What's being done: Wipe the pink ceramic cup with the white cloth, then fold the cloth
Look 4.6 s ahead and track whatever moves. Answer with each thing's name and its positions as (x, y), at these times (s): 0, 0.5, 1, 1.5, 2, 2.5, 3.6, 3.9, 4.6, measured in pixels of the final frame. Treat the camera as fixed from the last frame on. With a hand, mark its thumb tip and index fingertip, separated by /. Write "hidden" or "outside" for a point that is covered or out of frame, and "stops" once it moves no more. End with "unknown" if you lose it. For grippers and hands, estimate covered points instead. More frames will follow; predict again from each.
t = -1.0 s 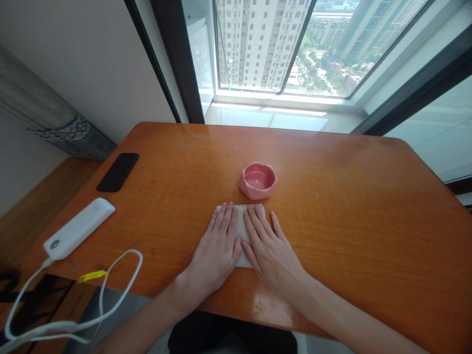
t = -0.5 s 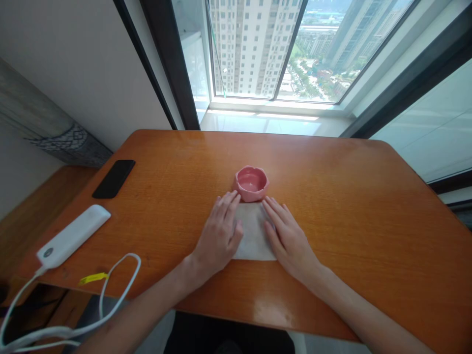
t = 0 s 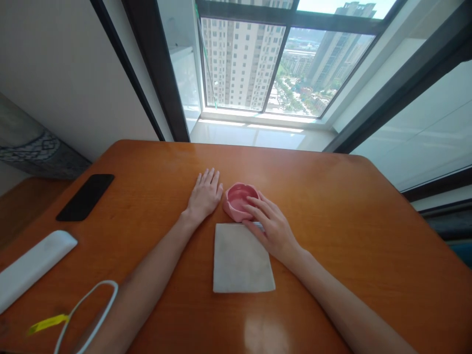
pink ceramic cup: (241, 202) (252, 197) (331, 182) (337, 184) stops
white cloth: (242, 258) (242, 258) (242, 258) (242, 258) (247, 246) (353, 226) (358, 230) stops
right hand: (246, 222)/(241, 207) (257, 212)/(254, 205) (327, 191)/(330, 187) (293, 204)/(300, 185) (232, 250)/(235, 218) (331, 220)/(346, 207) (260, 186)/(262, 174) unknown

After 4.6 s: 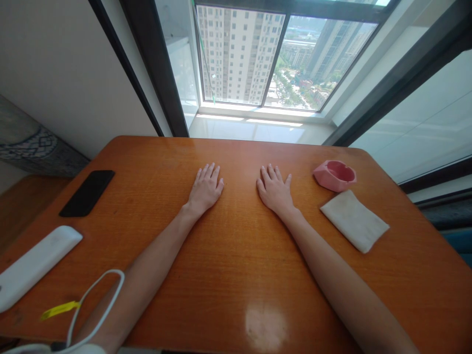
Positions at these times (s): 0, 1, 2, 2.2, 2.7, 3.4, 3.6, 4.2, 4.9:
pink ceramic cup: (335, 176) (335, 176) (335, 176) (335, 176) (332, 176) (334, 175) (334, 175) (332, 176) (315, 175)

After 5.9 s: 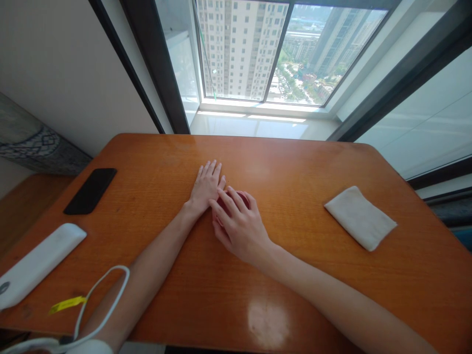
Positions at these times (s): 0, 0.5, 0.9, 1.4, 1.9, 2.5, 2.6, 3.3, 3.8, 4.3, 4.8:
white cloth: (361, 217) (361, 217) (361, 217) (355, 217) (355, 218) (315, 219) (305, 221) (286, 236) stops
right hand: (217, 220)/(211, 201) (215, 223)/(209, 203) (275, 165)/(275, 150) (356, 175)/(355, 172) (350, 176)/(349, 171) (290, 174)/(287, 167) (276, 178)/(271, 170) (247, 198)/(237, 188) (295, 171)/(289, 164) (296, 171)/(293, 164) (296, 172)/(293, 164)

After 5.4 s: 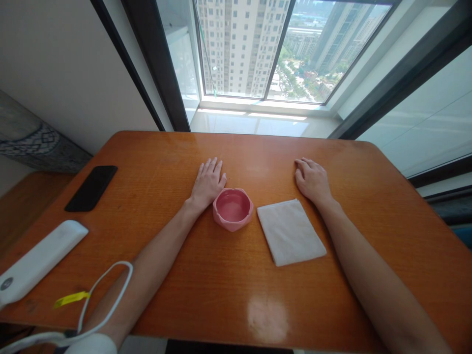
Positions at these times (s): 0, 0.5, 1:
right hand: (297, 170)/(294, 162) (258, 197)/(252, 185) (272, 251)/(270, 221)

